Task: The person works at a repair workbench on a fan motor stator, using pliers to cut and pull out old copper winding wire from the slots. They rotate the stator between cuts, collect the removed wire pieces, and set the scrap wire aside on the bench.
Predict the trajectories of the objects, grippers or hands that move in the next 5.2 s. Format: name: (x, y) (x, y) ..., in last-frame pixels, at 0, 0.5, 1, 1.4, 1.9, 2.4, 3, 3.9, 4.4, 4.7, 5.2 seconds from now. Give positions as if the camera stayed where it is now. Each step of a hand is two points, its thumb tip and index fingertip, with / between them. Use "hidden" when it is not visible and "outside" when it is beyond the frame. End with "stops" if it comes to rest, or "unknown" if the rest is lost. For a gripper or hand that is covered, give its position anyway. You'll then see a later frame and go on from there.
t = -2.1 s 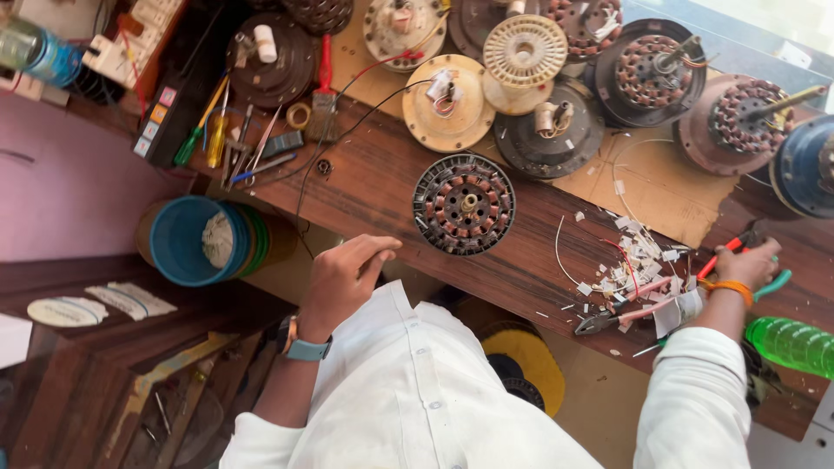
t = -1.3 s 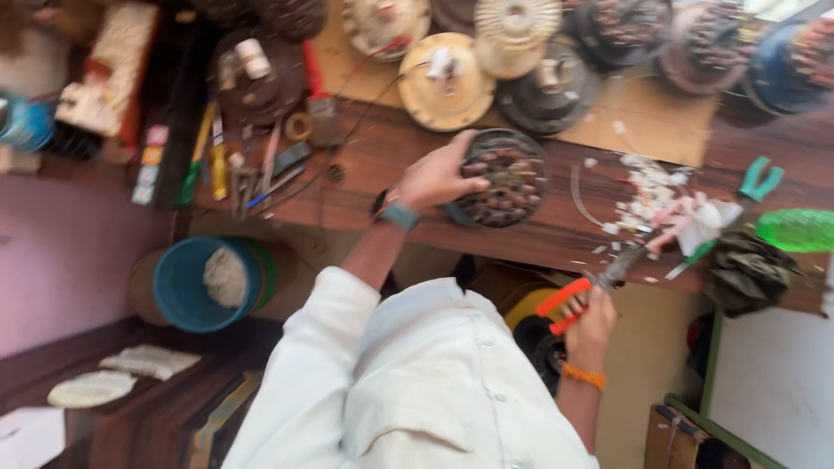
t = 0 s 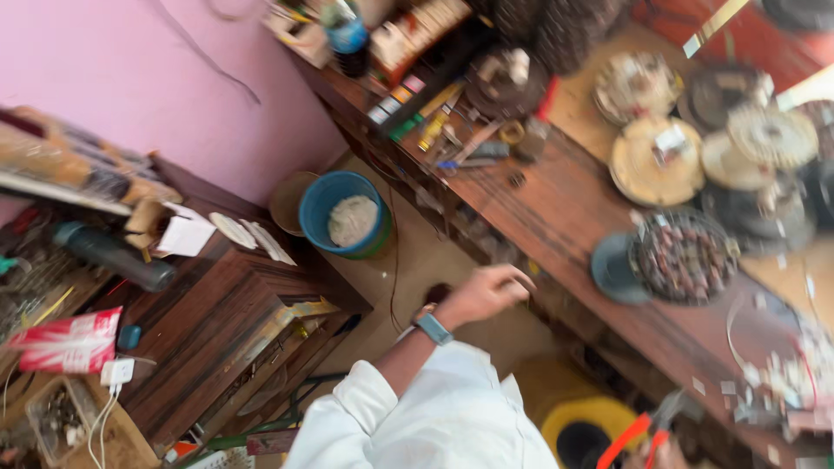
red-handled cutting pliers: (649, 427) outside (669, 379) (603, 397) (629, 411) (656, 427) (643, 379) (632, 308) (642, 319) stops
left hand: (521, 293)/(526, 288) (545, 384)/(559, 373) (443, 258)/(446, 262) (318, 319)/(333, 313) (308, 344)/(330, 342) (544, 326)/(550, 324) (618, 355)/(593, 363) (698, 268)/(734, 243) (704, 268)/(739, 247) (655, 267)/(651, 251) (607, 329)/(581, 327)
right hand: (660, 398)/(654, 387) outside (679, 394)/(671, 382) (613, 407)/(607, 397) (636, 412)/(634, 403) (662, 450)/(663, 427) (645, 407)/(651, 393) (648, 327)/(643, 318) (656, 338)/(661, 324) (657, 343)/(650, 324) (637, 323)/(609, 313)

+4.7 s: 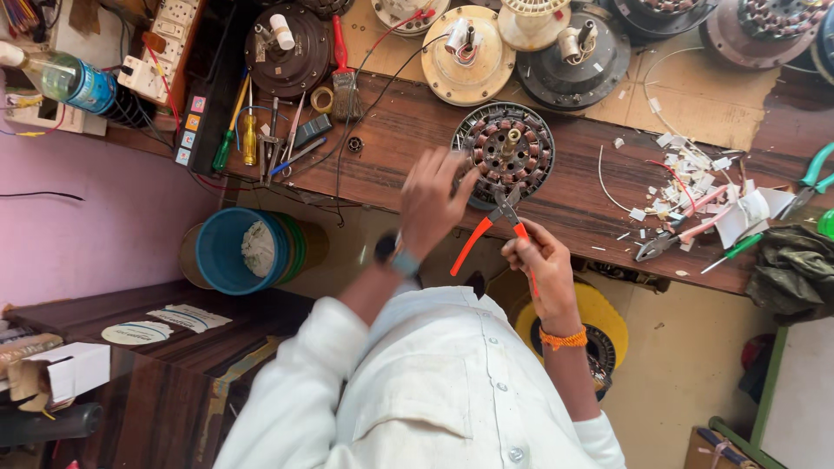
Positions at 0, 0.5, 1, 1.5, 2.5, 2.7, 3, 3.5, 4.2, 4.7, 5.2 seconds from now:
red-handled cutting pliers: (500, 221) (494, 219) (505, 222) (571, 250) (507, 222) (503, 214) (503, 214) (500, 223) (497, 215) (492, 229) (533, 239)
left hand: (474, 174)/(465, 160) (468, 251)/(450, 259) (475, 204)/(475, 194) (498, 184)/(494, 166) (494, 186)/(481, 152) (527, 150)/(518, 92) (538, 141)/(540, 112) (536, 145)/(542, 125) (460, 250)/(450, 257) (477, 217)/(476, 204) (506, 243)/(506, 236)
right hand: (519, 238)/(513, 220) (495, 230)/(470, 232) (488, 228)/(495, 231) (574, 262)/(567, 249) (531, 236)/(526, 218) (528, 224)/(522, 208) (520, 207)/(518, 195) (517, 224)/(513, 220) (501, 234)/(478, 212) (470, 216)/(468, 220) (523, 237)/(522, 224)

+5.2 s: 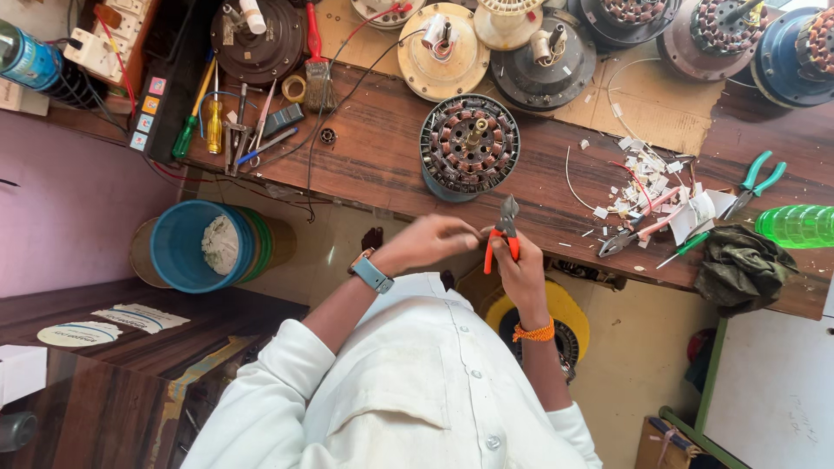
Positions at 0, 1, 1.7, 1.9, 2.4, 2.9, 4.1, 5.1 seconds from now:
red-handled cutting pliers: (503, 234) (481, 204) (481, 221) (474, 217) (469, 215) (465, 231) (488, 218) (470, 221)
left hand: (477, 237)/(477, 231) (508, 134)/(493, 95) (505, 145)/(511, 118) (505, 150)/(510, 120) (435, 250)/(427, 255) (446, 232)/(446, 226) (461, 216)/(457, 189) (508, 149)/(511, 118)
right hand: (493, 231)/(493, 220) (509, 206)/(498, 218) (498, 221)/(496, 212) (493, 218)/(482, 213) (474, 231)/(468, 212) (446, 228)/(442, 229) (508, 229)/(503, 217) (489, 224)/(485, 220)

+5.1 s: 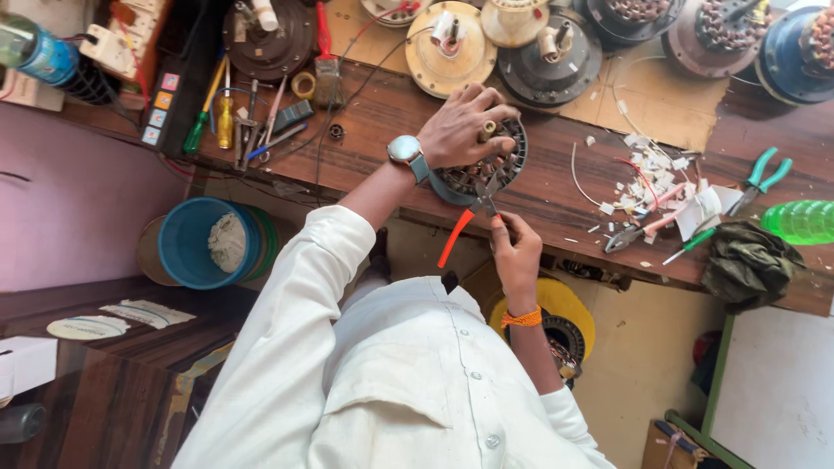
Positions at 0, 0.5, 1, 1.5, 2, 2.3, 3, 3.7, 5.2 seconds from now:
red-handled cutting pliers: (478, 215) (470, 221) (466, 221) (480, 228) (489, 215) (466, 211) (463, 201) (467, 203) (484, 220)
black fan stator with copper windings: (480, 150) (467, 140) (467, 140) (467, 140) (467, 140) (467, 140) (463, 142) (466, 142) (454, 134)
left hand: (517, 143)/(520, 112) (442, 262)/(430, 270) (442, 239)/(439, 235) (452, 213)/(455, 208) (469, 210)/(475, 246) (444, 178)/(440, 141) (497, 124)/(498, 102) (494, 137)/(493, 88) (461, 238)/(466, 232)
right hand: (497, 218)/(493, 214) (480, 229)/(460, 218) (451, 222)/(450, 234) (472, 230)/(471, 220) (505, 227)/(505, 210) (493, 223)/(489, 210) (485, 190)/(483, 189) (488, 222)/(481, 213) (475, 224)/(479, 211)

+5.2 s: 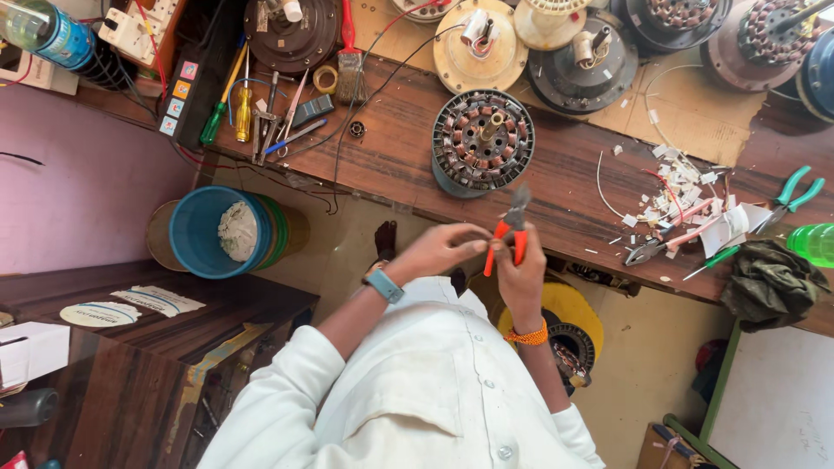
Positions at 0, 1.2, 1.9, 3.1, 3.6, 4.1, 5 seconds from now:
red-handled cutting pliers: (509, 229) (481, 203) (477, 214) (515, 225) (500, 217) (489, 199) (483, 212)
left hand: (485, 246)/(488, 239) (522, 133)/(523, 101) (437, 184)/(426, 177) (465, 226)/(464, 218) (472, 210)/(471, 245) (513, 141)/(502, 90) (522, 150)/(533, 112)
right hand: (501, 233)/(505, 220) (496, 192)/(492, 183) (492, 237)/(492, 214) (509, 223)/(508, 219) (521, 232)/(525, 209) (515, 213)/(512, 199) (505, 217)/(500, 210)

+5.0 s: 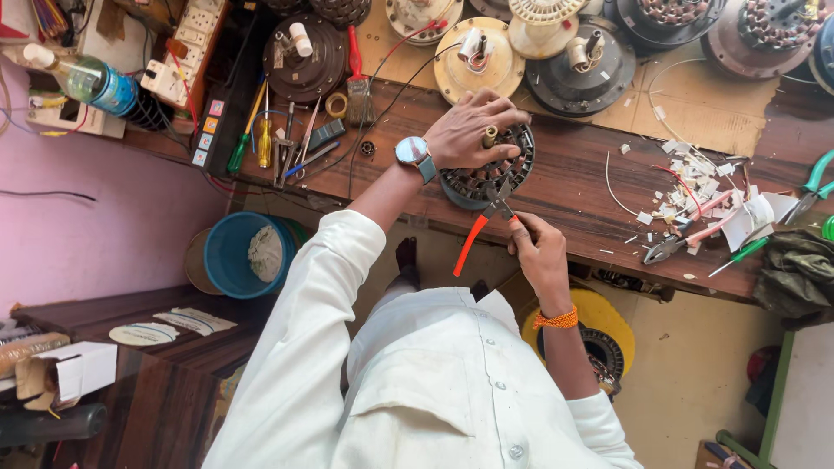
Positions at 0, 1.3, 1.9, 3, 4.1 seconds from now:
red-handled cutting pliers: (491, 218) (496, 224) (526, 225) (486, 222) (488, 225)
left hand: (523, 154)/(531, 117) (471, 235)/(470, 228) (499, 228)/(520, 244) (505, 146)/(498, 111) (457, 161)/(446, 148)
right hand: (513, 220)/(509, 214) (477, 243)/(479, 235) (535, 223)/(536, 203) (509, 228)/(504, 220) (505, 240)/(498, 227)

